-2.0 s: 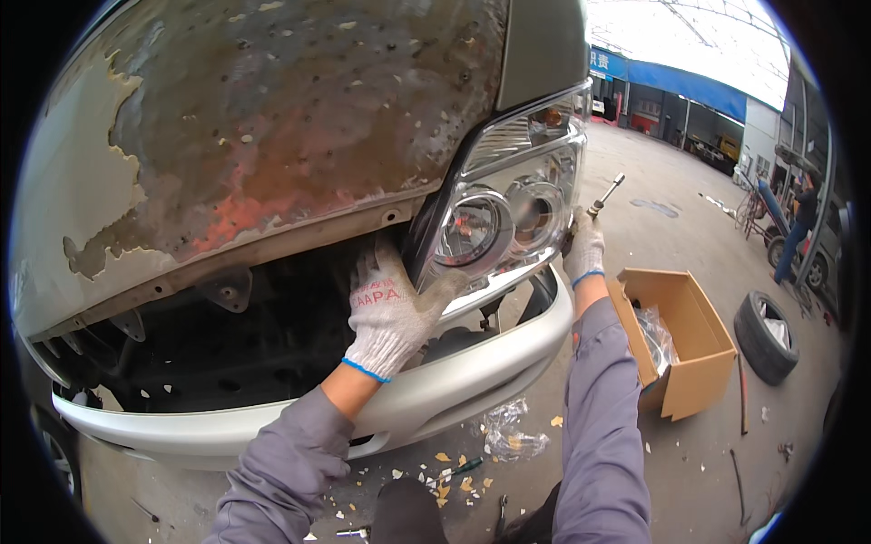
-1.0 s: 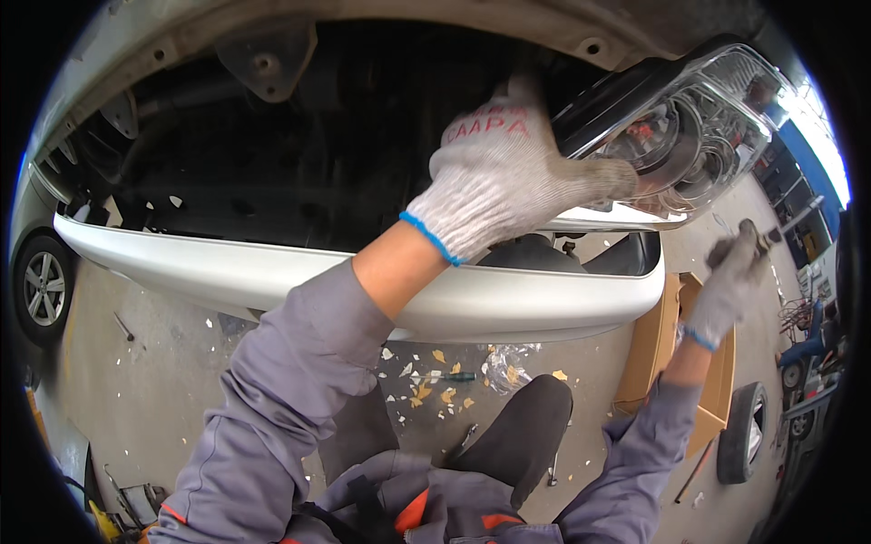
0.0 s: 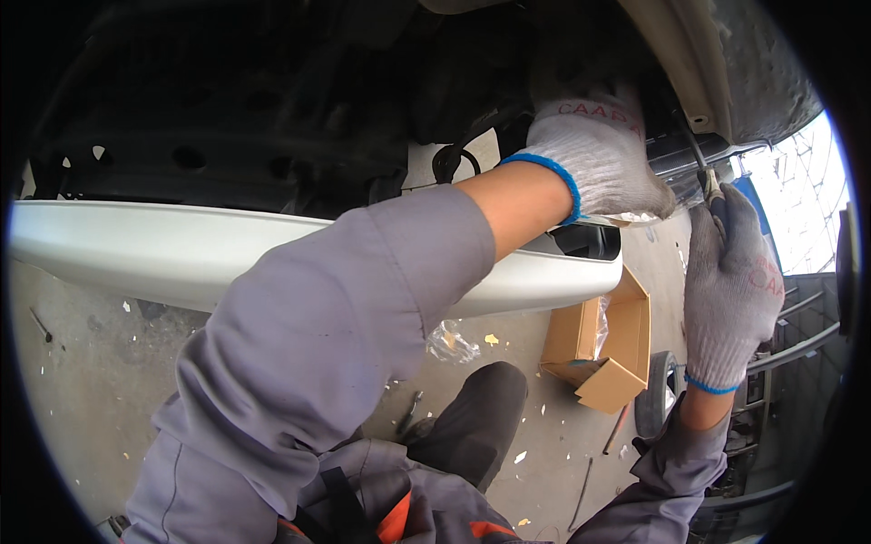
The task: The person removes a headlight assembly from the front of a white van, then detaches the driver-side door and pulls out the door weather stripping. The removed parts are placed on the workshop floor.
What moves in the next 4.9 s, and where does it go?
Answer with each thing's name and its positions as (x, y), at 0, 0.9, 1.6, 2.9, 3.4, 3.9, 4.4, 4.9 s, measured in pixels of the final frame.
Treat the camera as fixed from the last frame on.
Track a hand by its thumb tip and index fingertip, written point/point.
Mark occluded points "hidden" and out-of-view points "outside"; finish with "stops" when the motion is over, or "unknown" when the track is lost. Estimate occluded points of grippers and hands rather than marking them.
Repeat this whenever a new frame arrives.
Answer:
chrome headlight assembly: (674, 170) (683, 176) (681, 174) (684, 175) (683, 175) (682, 174) (701, 168) (722, 169)
socket driver with steel shaft: (708, 184) (706, 168) (703, 169) (706, 172) (708, 175) (704, 164) (694, 172) (682, 150)
left hand: (658, 209)/(603, 179) (650, 200)/(617, 150) (657, 193)/(621, 154) (657, 198)/(617, 117) (660, 202)/(622, 124) (659, 200)/(620, 123) (679, 206)/(606, 94) (668, 202)/(592, 91)
right hand: (707, 212)/(724, 184) (715, 205)/(713, 184) (707, 217)/(730, 177) (730, 201)/(710, 190) (728, 204)/(715, 207) (721, 180)/(699, 205) (686, 185)/(693, 200) (679, 157)/(685, 197)

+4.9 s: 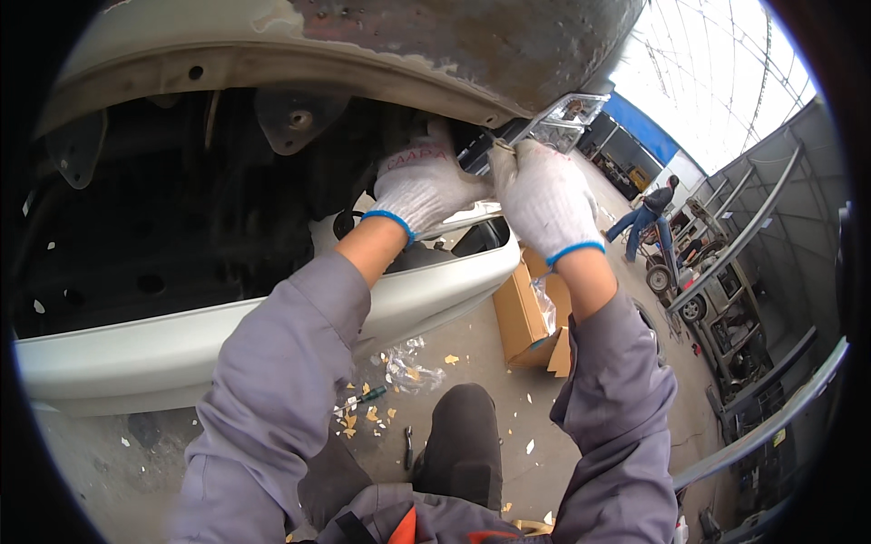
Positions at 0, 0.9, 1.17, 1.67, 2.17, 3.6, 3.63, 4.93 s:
chrome headlight assembly: (544, 136) (554, 160) (539, 149) (490, 130) (493, 131) (486, 166) stops
socket driver with steel shaft: (498, 143) (575, 217) (542, 158) (518, 141) (490, 176) (506, 173) (506, 173) (485, 386)
left hand: (506, 185)/(425, 131) (474, 181)/(433, 134) (471, 147)/(426, 139) (411, 142)/(380, 132) (471, 185)/(445, 164) (351, 251)/(311, 215) (346, 248)/(304, 215) (276, 237)/(248, 220)
right hand: (494, 151)/(520, 174) (559, 230)/(552, 229) (530, 165)/(521, 162) (525, 151)/(503, 149) (501, 182)/(485, 183) (509, 183)/(492, 182) (510, 183)/(492, 183) (481, 396)/(479, 399)

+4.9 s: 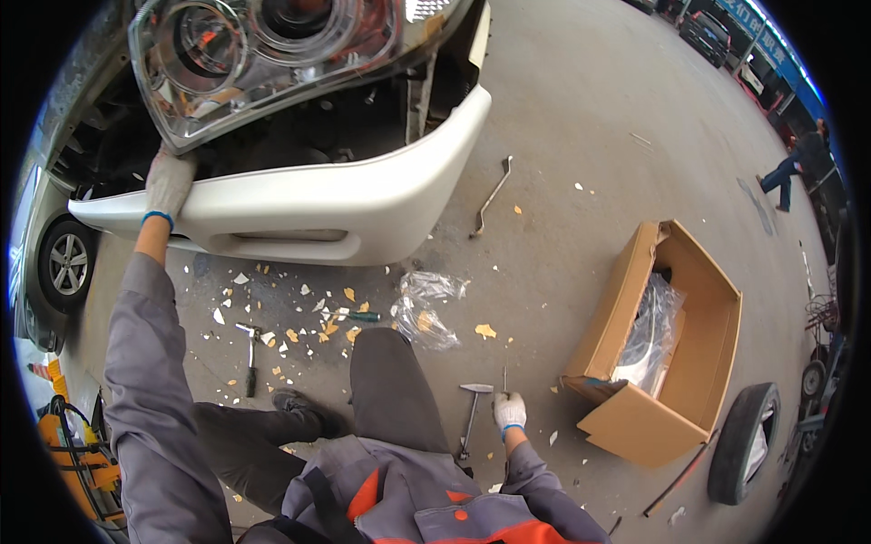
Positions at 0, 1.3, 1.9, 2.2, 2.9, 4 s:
socket driver with steel shaft: (505, 385) (466, 348) stops
green-handled screwdriver: (361, 317) (361, 317) (368, 328) hidden hidden (436, 325)
left hand: (194, 142)/(190, 131) (205, 144)/(191, 136) (207, 146)/(189, 146) (210, 139)/(193, 141) (205, 149)/(191, 145) (211, 134)/(199, 134)
right hand: (498, 393)/(499, 395) (402, 328)/(408, 312) (381, 344)/(395, 336) (450, 401)/(452, 394) (452, 426)/(462, 425) (435, 340)/(436, 331)

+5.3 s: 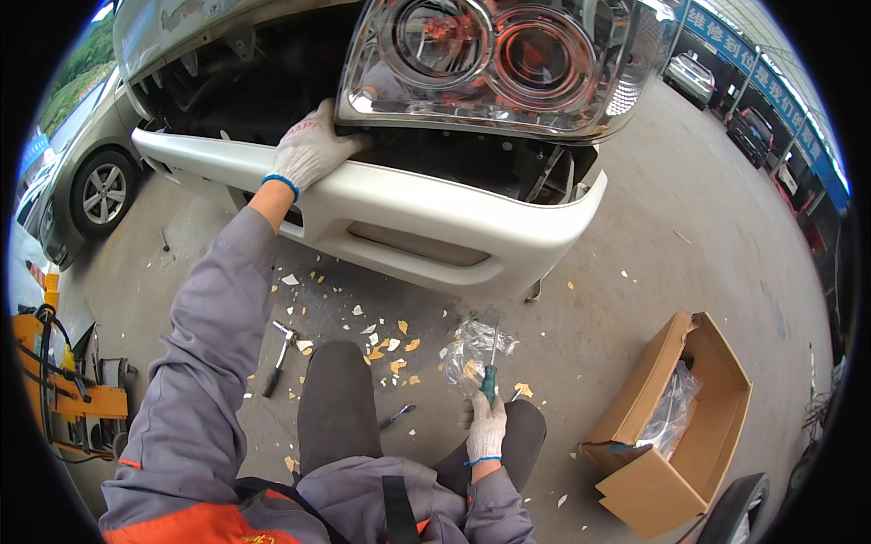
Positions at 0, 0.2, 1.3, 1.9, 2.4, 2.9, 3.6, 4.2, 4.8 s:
green-handled screwdriver: (490, 375) (474, 375) (412, 431) (400, 424) (385, 404) stops
left hand: (366, 140)/(335, 114) (362, 140)/(331, 113) (358, 136)/(330, 116) (367, 134)/(332, 129) (338, 147)/(317, 126) (311, 187)/(291, 146) outside/(532, 16) outside (688, 301)/(673, 323)
right hand: (479, 394)/(475, 397) (472, 395)/(467, 397) (413, 422)/(426, 416) (415, 424)/(429, 416) (381, 444)/(393, 441) (414, 435)/(430, 435) (703, 310)/(687, 325) (712, 169)/(705, 180) outside

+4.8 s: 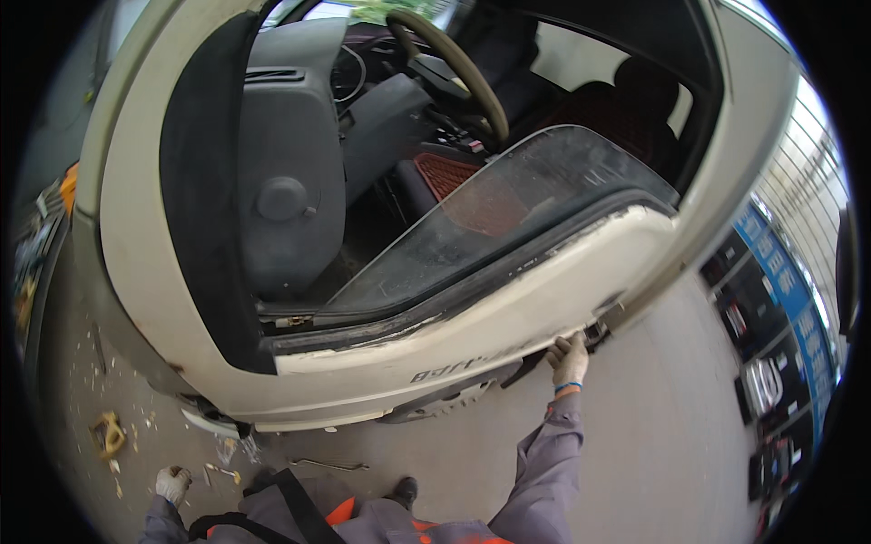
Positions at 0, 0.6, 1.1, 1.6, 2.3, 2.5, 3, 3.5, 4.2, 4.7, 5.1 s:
white truck cab door: (463, 333) (442, 265) (446, 265) (481, 289) (498, 296) (496, 294) (470, 289) (460, 282) (514, 316) (536, 428) (537, 543)
left hand: (189, 476)/(191, 478) outside outside outside outside outside outside outside outside outside outside
right hand: (579, 331)/(569, 342) (600, 288)/(627, 280) (617, 314)/(645, 302) (671, 361)/(665, 361) (672, 376)/(659, 375) (672, 374)/(657, 374) (692, 373)/(690, 373) (660, 337)/(655, 332) (652, 404)/(645, 390) (649, 464)/(639, 448) (658, 543)/(651, 543)

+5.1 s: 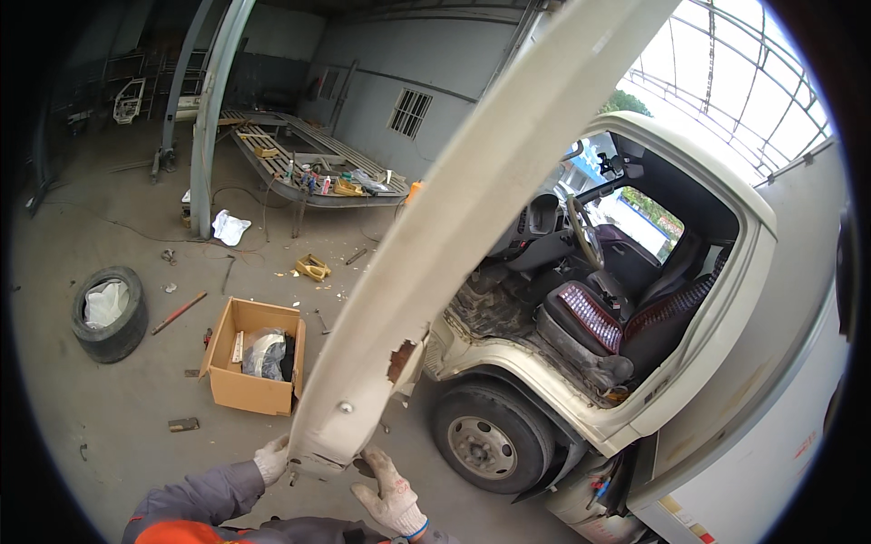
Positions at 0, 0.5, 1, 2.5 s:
white truck cab door: (415, 279) (344, 291) (421, 312) (330, 302)
left hand: (298, 445)/(295, 434) (316, 473)/(304, 444) (370, 501)/(371, 439) (237, 433)/(209, 406)
right hand: (355, 485)/(367, 448) (345, 511)/(353, 466) (413, 468)/(420, 456) (398, 510)/(395, 497)

